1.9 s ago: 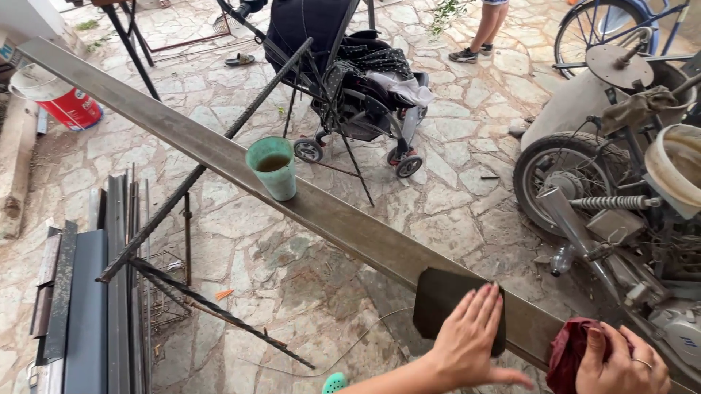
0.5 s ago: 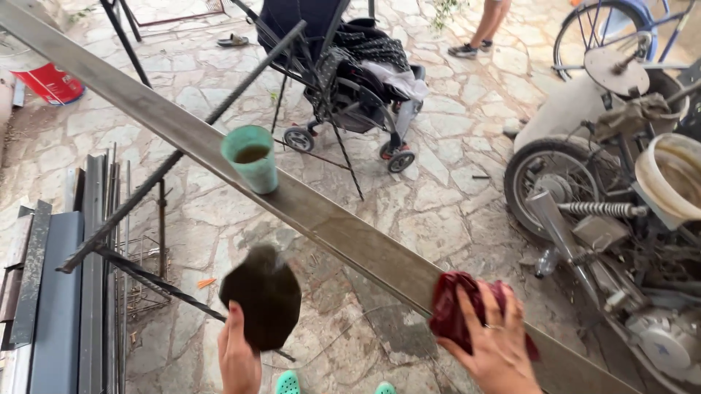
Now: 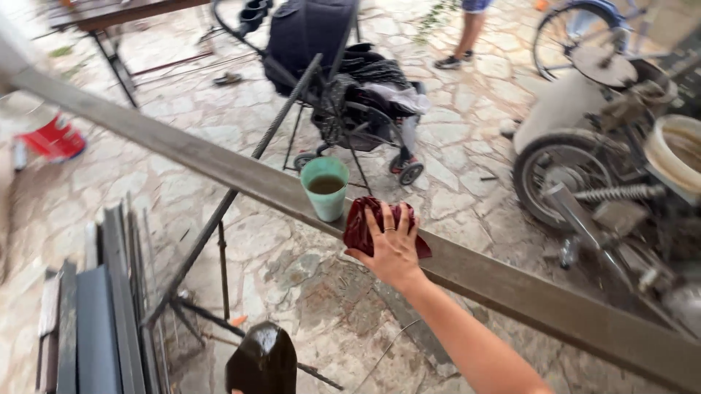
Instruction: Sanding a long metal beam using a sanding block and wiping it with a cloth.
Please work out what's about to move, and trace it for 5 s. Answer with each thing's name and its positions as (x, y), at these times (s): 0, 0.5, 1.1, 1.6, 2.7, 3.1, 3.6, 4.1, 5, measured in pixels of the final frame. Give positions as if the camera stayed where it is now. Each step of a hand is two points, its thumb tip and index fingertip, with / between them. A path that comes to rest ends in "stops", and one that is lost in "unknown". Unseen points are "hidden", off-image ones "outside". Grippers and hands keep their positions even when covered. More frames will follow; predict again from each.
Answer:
black sandpaper sheet: (297, 323) (257, 318) (290, 265) (331, 264) (320, 186) (320, 186) (306, 158) (290, 173) (270, 192)
dark red cloth: (381, 227) (515, 286) (484, 246) stops
right hand: (348, 254)/(368, 209) (512, 292)/(529, 277) (398, 284)/(401, 246) (357, 296)/(360, 266) (312, 189)/(324, 189) (316, 196)/(331, 200) (317, 148)/(310, 149) (278, 156)/(257, 147) (263, 236)/(283, 188)

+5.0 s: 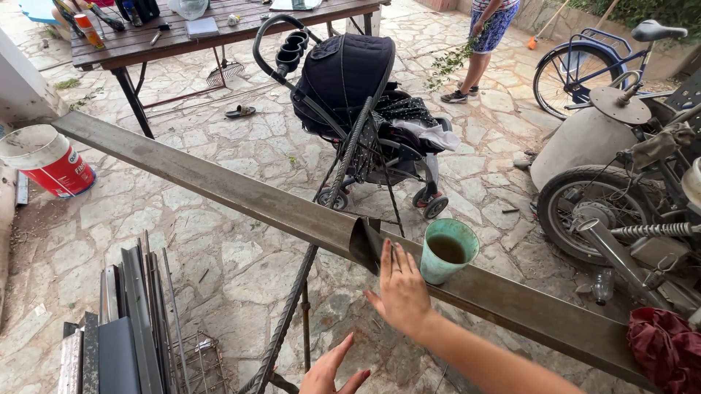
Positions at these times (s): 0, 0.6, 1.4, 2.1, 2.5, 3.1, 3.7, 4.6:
black sandpaper sheet: (368, 245) (379, 254) (412, 267) (472, 291) (448, 273) (452, 288) (335, 233) (351, 234)
mint green plastic cup: (447, 251) (447, 251) (599, 308) (617, 315) (620, 316) (626, 318) (630, 317) (624, 315)
left hand: (368, 372)/(353, 333) (395, 254)/(381, 228) (444, 269)/(429, 239) (501, 291)/(472, 254) (489, 293)/(450, 248) (502, 312)/(457, 259) (391, 226)/(344, 210) (407, 242)/(375, 213)
right hand: (360, 294)/(386, 242) (431, 305)/(495, 274) (558, 317)/(597, 297) (580, 316)/(609, 307) unknown

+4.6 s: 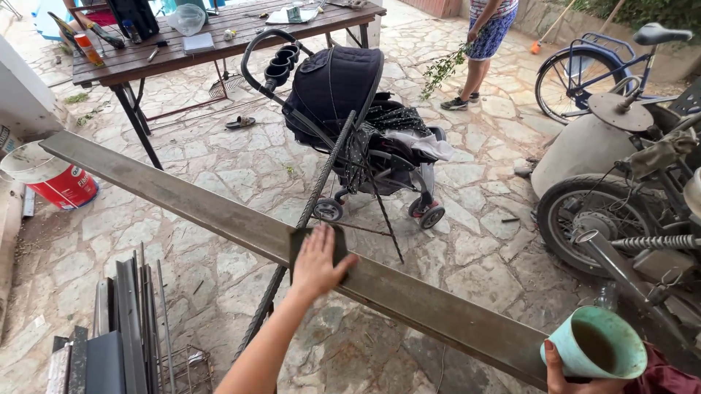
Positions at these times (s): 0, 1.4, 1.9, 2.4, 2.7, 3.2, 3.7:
black sandpaper sheet: (318, 254) (399, 297) (375, 278) (351, 262) (374, 294) (341, 276) (345, 259)
left hand: (373, 263)/(345, 232) (451, 302)/(418, 262) (435, 281)/(400, 247) (401, 259)/(364, 228) (426, 300)/(393, 254) (396, 277)/(361, 243) (395, 259)/(367, 229)
right hand: (549, 342)/(622, 339) (545, 345)/(615, 349) (544, 348)/(614, 349) (545, 349)/(604, 346) (546, 349)/(610, 348) (546, 348)/(606, 346) (543, 349)/(618, 349)

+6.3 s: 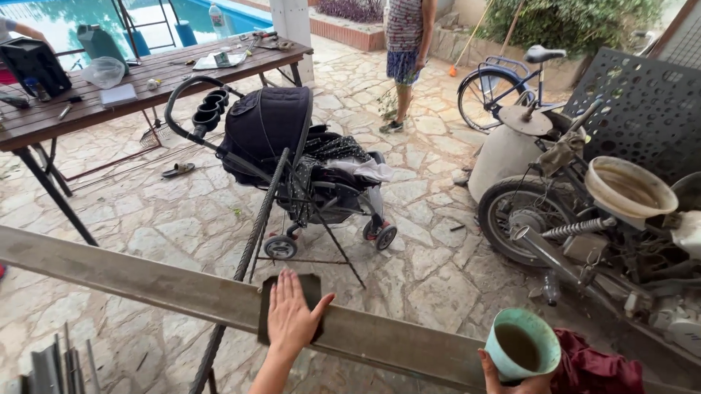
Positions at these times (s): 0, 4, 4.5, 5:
black sandpaper sheet: (290, 309) (392, 337) (312, 317) (249, 330)
left hand: (332, 295)/(290, 271) (440, 369)/(411, 308) (353, 305)/(311, 280) (291, 302)/(237, 294)

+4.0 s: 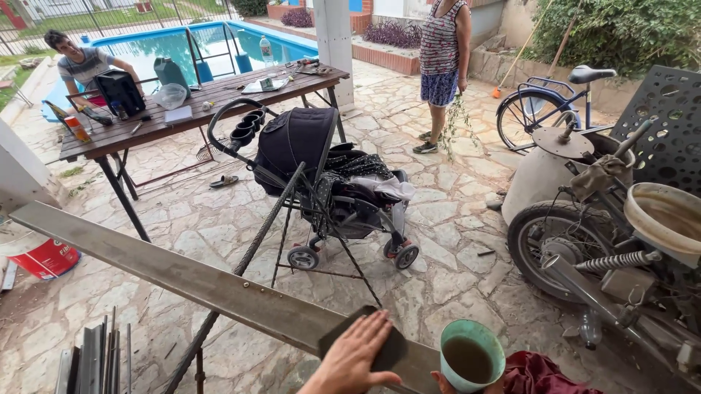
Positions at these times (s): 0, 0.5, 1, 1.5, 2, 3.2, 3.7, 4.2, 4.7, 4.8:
black sandpaper sheet: (365, 343) (298, 316) (242, 320) (228, 306) (239, 289) (328, 342) (316, 343) (258, 318) (209, 294) (203, 289)
mint green plastic cup: hidden hidden (494, 364) (504, 367) (512, 374) (507, 370) (503, 369) (510, 375) (510, 370) (509, 368)
left hand: (403, 380)/(391, 319) (337, 310)/(303, 282) (280, 299)/(238, 288) (263, 282)/(224, 277) (270, 272)/(240, 261) (366, 370)/(354, 313) (357, 369)/(343, 316) (308, 322)/(291, 283) (247, 279)/(222, 266) (242, 270)/(207, 262)

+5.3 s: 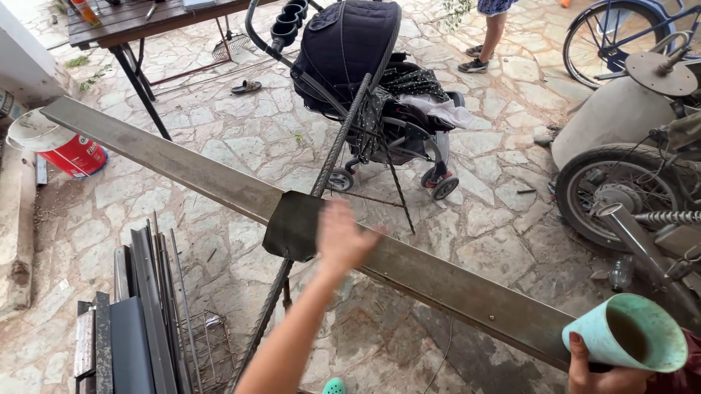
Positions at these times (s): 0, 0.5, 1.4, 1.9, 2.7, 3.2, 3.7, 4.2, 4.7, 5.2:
black sandpaper sheet: (295, 225) (295, 226) (323, 234) (335, 239) (425, 297) (394, 278) (336, 245) (297, 214) (290, 210) (296, 208)
mint green plastic cup: (627, 334) (612, 338) (608, 335) (606, 332) (603, 330) (604, 333) (606, 334) (610, 333) (612, 331) (618, 335)
left hand: (385, 226)/(347, 199) (323, 234)/(300, 198) (359, 235)/(333, 204) (370, 237)/(338, 204) (470, 325)/(447, 261) (437, 297)/(415, 246) (377, 255)/(355, 214) (335, 210)/(304, 183) (330, 205)/(299, 179) (338, 204)/(305, 179)
right hand: (575, 331)/(650, 343) (562, 338)/(609, 344) (559, 337)/(613, 341) (557, 336)/(612, 337) (555, 336)/(618, 336) (557, 336)/(612, 336) (557, 337)/(616, 338) (561, 333)/(620, 340) (562, 331)/(622, 341) (568, 334)/(641, 341)

